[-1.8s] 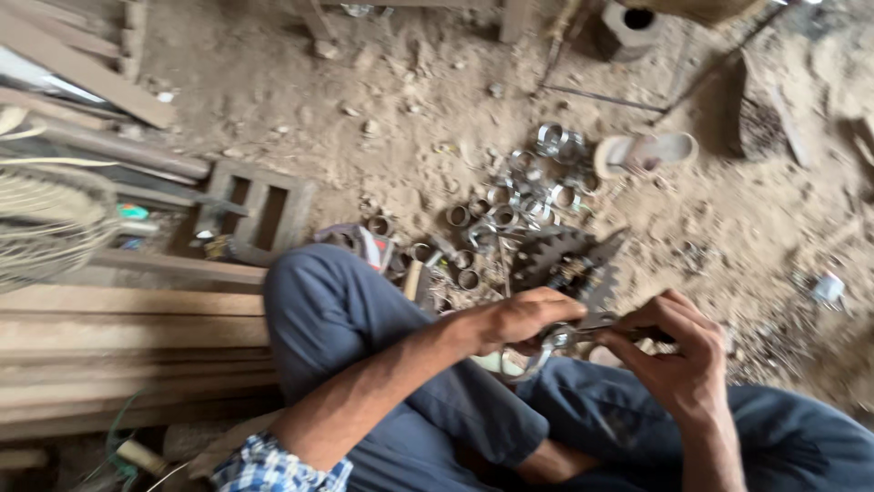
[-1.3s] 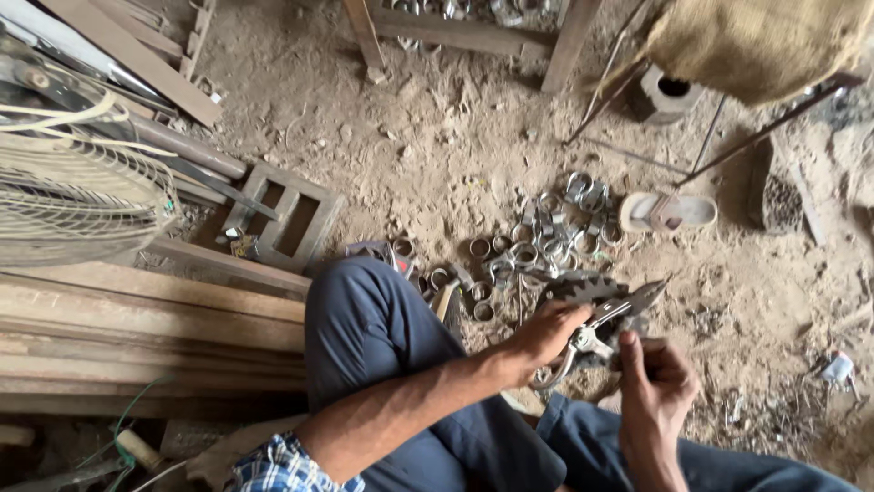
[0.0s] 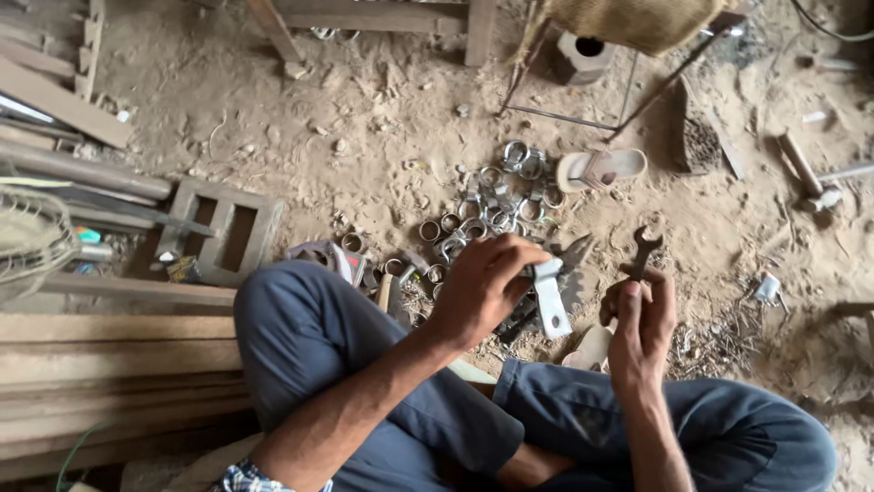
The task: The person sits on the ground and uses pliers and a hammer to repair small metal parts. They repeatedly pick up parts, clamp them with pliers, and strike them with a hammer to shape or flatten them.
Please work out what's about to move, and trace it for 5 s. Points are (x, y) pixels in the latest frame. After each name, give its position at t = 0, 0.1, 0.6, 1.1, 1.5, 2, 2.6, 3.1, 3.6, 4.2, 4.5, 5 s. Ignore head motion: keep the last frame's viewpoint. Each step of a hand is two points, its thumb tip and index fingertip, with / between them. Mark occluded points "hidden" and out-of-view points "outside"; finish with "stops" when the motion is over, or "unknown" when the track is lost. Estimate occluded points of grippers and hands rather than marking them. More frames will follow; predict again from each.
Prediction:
metal ring clamp with flat tab: (546, 287) (546, 292) (553, 294) (541, 271) (562, 272) (545, 284) (531, 278) hidden hidden hidden (536, 281) (534, 282)
open-ended wrench: (635, 273) (632, 274) (629, 291) (625, 279) (636, 271) (611, 273) (559, 264) (537, 277) (515, 273) (544, 285) (536, 282) (536, 285)
left hand: (536, 279)/(540, 257) (538, 288)/(539, 259) (551, 312)/(540, 286) (552, 280)/(545, 280) (556, 290)/(543, 295) (558, 291)/(551, 285) (533, 282)/(535, 259) (520, 267)/(523, 269) (540, 268)/(543, 296) (557, 278)/(547, 287) stops
right hand: (631, 282)/(622, 271) (625, 284)/(616, 271) (620, 301)/(620, 279) (637, 299)/(644, 278) (649, 293)/(650, 277) (617, 294)/(615, 265) (588, 308)/(591, 260) (561, 312)/(557, 273) (549, 310)/(547, 285) (559, 313)/(559, 289) (560, 300)/(557, 281) (560, 302)/(558, 285)

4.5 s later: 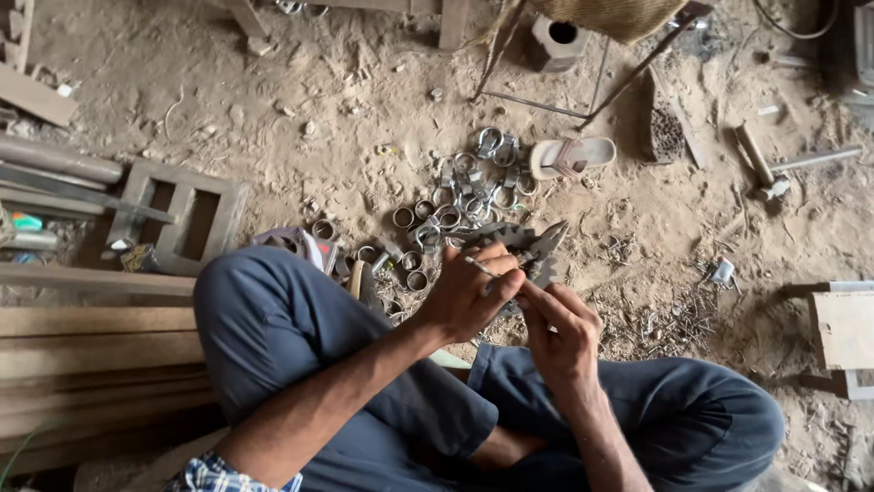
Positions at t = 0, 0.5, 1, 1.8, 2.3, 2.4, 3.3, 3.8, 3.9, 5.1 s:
metal ring clamp with flat tab: (500, 276) (498, 278) (495, 277) (502, 277) (497, 258) (496, 257) (489, 275) stops
open-ended wrench: (500, 277) (501, 280) (502, 280) (529, 277) (526, 271) (526, 270) (506, 280) (504, 278) (504, 278) (499, 284)
left hand: (520, 276)/(506, 284) (516, 277)/(507, 283) (516, 272)/(507, 280) (495, 271)/(474, 297) (498, 261)/(488, 289) (500, 261)/(489, 289) (518, 276)/(492, 270) (516, 272)/(491, 279) stops
right hand: (524, 296)/(521, 276) (523, 297)/(521, 281) (524, 296)/(522, 274) (543, 288)/(539, 273) (550, 290)/(538, 265) (549, 290)/(537, 265) (517, 305)/(514, 274) (516, 307)/(512, 277) (516, 306)/(511, 278) (509, 308)/(508, 281)

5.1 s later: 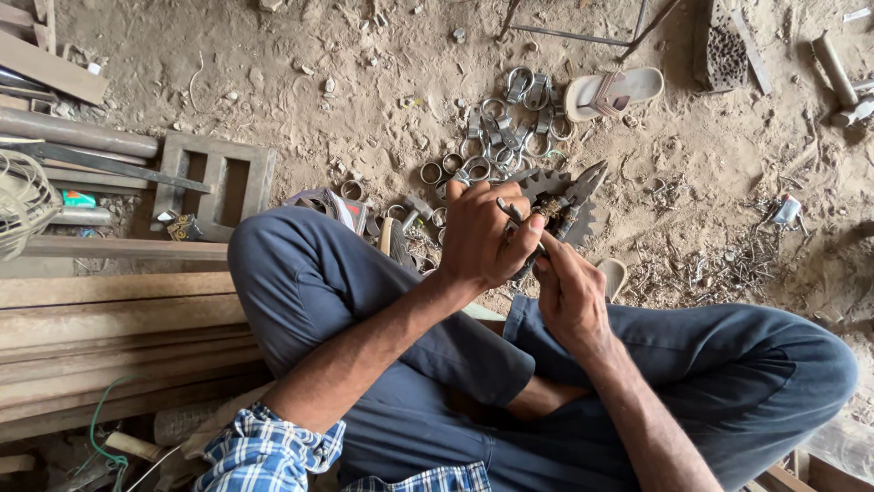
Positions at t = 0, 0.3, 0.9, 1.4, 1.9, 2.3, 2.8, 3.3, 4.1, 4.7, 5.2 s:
metal ring clamp with flat tab: (516, 227) (514, 227) (510, 212) hidden hidden hidden (547, 222) (496, 161) (508, 186) (508, 200) (514, 202)
open-ended wrench: (529, 231) (527, 229) (540, 223) (534, 224) (532, 229) (528, 232) (578, 213) (494, 127) (491, 159) (496, 170) (524, 174)
pliers with wrapped handles: (565, 201) (565, 201) (565, 201) (565, 201) (565, 201) (565, 201) (565, 201) (565, 201) (590, 210) (549, 177) (528, 178)
left hand: (544, 216)/(518, 227) (539, 216)/(511, 239) (528, 209)/(500, 238) (524, 200)/(512, 239) (518, 202)/(503, 245) (513, 207)/(504, 241) (560, 228)/(546, 224) (502, 159)/(517, 153) (513, 171)/(526, 161) (521, 174)/(527, 162) (530, 180)/(537, 167)
right hand: (541, 256)/(538, 227) (541, 254)/(536, 226) (551, 244)/(546, 217) (544, 245)/(537, 213) (544, 250)/(534, 218) (537, 250)/(530, 225) (585, 228)/(579, 213) (517, 252)/(561, 197) (595, 252)/(606, 202) (555, 248)/(561, 187) (540, 243)/(533, 182)

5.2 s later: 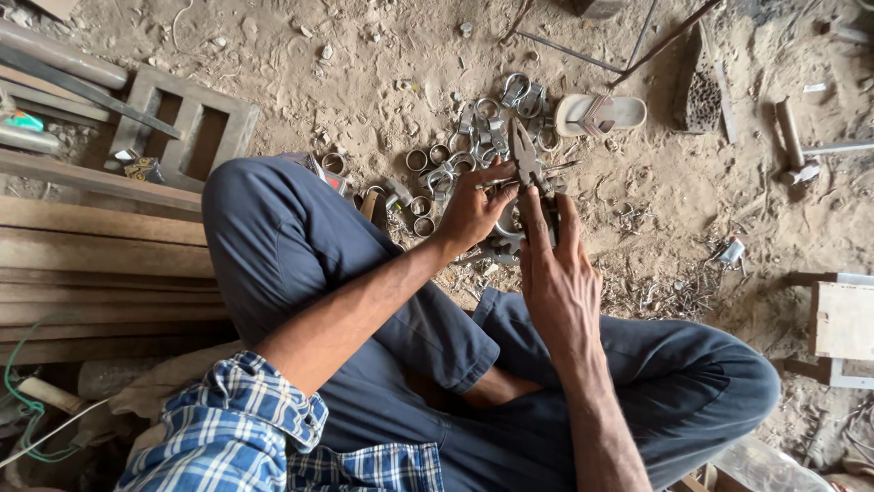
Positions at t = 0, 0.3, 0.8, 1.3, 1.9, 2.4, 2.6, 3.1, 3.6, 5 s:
metal ring clamp with flat tab: (505, 202) (510, 197) (510, 195) (511, 195) (505, 183) (499, 175) (498, 189) (489, 182) (529, 201) (548, 205)
open-ended wrench: (519, 178) (524, 172) (528, 165) (531, 165) (520, 127) (537, 144) (521, 132) (507, 134) (561, 188) (575, 193)
pliers with wrapped handles: (533, 180) (604, 176) (594, 180) (595, 183) (607, 172) (549, 206) (558, 209) (530, 216) (536, 241) (536, 241)
left hand: (524, 184)/(533, 173) (529, 177)/(541, 169) (526, 174)/(538, 166) (528, 173)/(537, 167) (509, 144)/(516, 135) (511, 135)/(514, 165) (497, 128)/(511, 157) (499, 143)/(504, 154) (541, 183)/(533, 210) (553, 215)/(548, 214)
right hand: (530, 244)/(535, 185) (564, 240)/(585, 197) (564, 237)/(585, 205) (560, 236)/(574, 204) (585, 217)/(629, 171) (535, 261)/(558, 218) (536, 254)/(584, 196) (521, 272)/(554, 209) (565, 223)/(594, 188) (594, 212)/(600, 220)

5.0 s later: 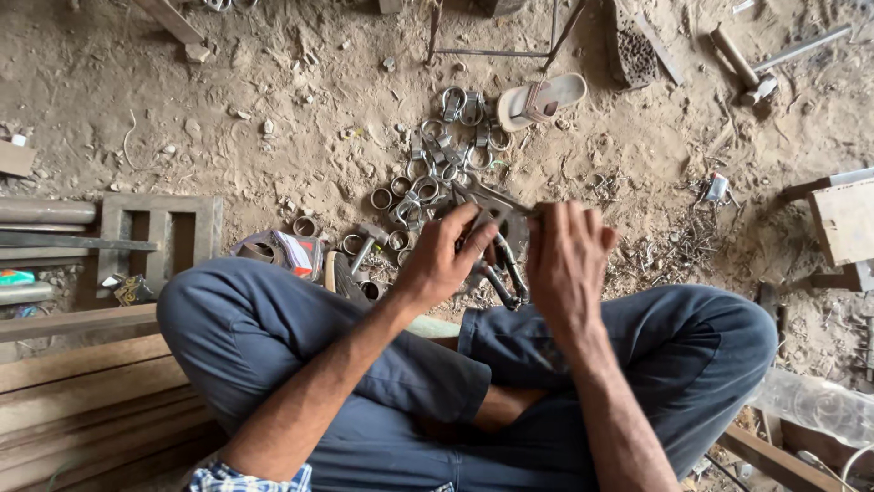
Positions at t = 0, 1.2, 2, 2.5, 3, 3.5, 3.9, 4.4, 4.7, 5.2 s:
metal ring clamp with flat tab: (486, 221) (447, 256) (422, 220) (406, 191) (434, 197) (440, 210) (449, 211) (454, 211) (452, 212) (469, 221)
open-ended wrench: (508, 202) hidden (495, 221) stops
pliers with wrapped handles: (497, 254) (497, 254) (478, 237) (481, 239) (505, 216) (499, 223) (501, 231) (505, 234) (508, 231) (519, 245)
left hand: (491, 232)/(492, 228) (439, 202)/(461, 231) (415, 193)/(399, 185) (401, 179)/(398, 151) (431, 194)/(436, 177) (443, 209)/(444, 185) (450, 216)/(449, 190) (456, 219)/(450, 189) (455, 222)/(451, 192) (475, 251)/(474, 244)
right hand: (532, 215)/(542, 220) (539, 229)/(543, 237) (467, 283)/(497, 245) (499, 277)/(496, 267) (525, 274)/(527, 221) (513, 281)/(507, 233) (505, 274)/(503, 226) (513, 284)/(505, 219) (509, 266)/(515, 236) (528, 271)/(523, 225)

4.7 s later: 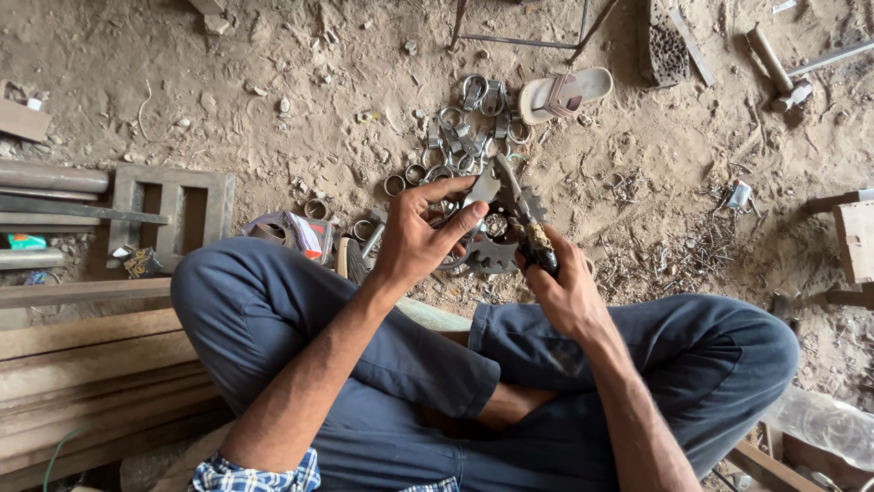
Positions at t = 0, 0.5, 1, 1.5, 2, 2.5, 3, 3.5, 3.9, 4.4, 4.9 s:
metal ring clamp with flat tab: (477, 202) (493, 213) (470, 187) (472, 170) (447, 167) (445, 167) (443, 168) (453, 175) (445, 178) (445, 191) (406, 164)
pliers with wrapped handles: (529, 225) (540, 241) (541, 226) (514, 237) (503, 245) (493, 250) (490, 251) (509, 242) (495, 254) (485, 259) (476, 260)
left hand: (480, 212)/(476, 181) (497, 243)/(496, 236) (471, 198)/(476, 198) (464, 191)/(464, 167) (443, 180)/(463, 161) (438, 175)/(450, 162) (446, 174)/(457, 156) (449, 179)/(454, 169) (427, 165)/(431, 147) (420, 168)/(433, 158) (383, 149)/(384, 138)
right hand: (529, 261)/(535, 230) (548, 267)/(548, 220) (552, 272)/(562, 179) (524, 301)/(490, 236) (517, 310)/(485, 238) (509, 312)/(494, 270) (500, 304)/(473, 255) (524, 296)/(514, 242) (513, 310)/(501, 233) (486, 296)/(491, 230) (490, 299)/(492, 245)

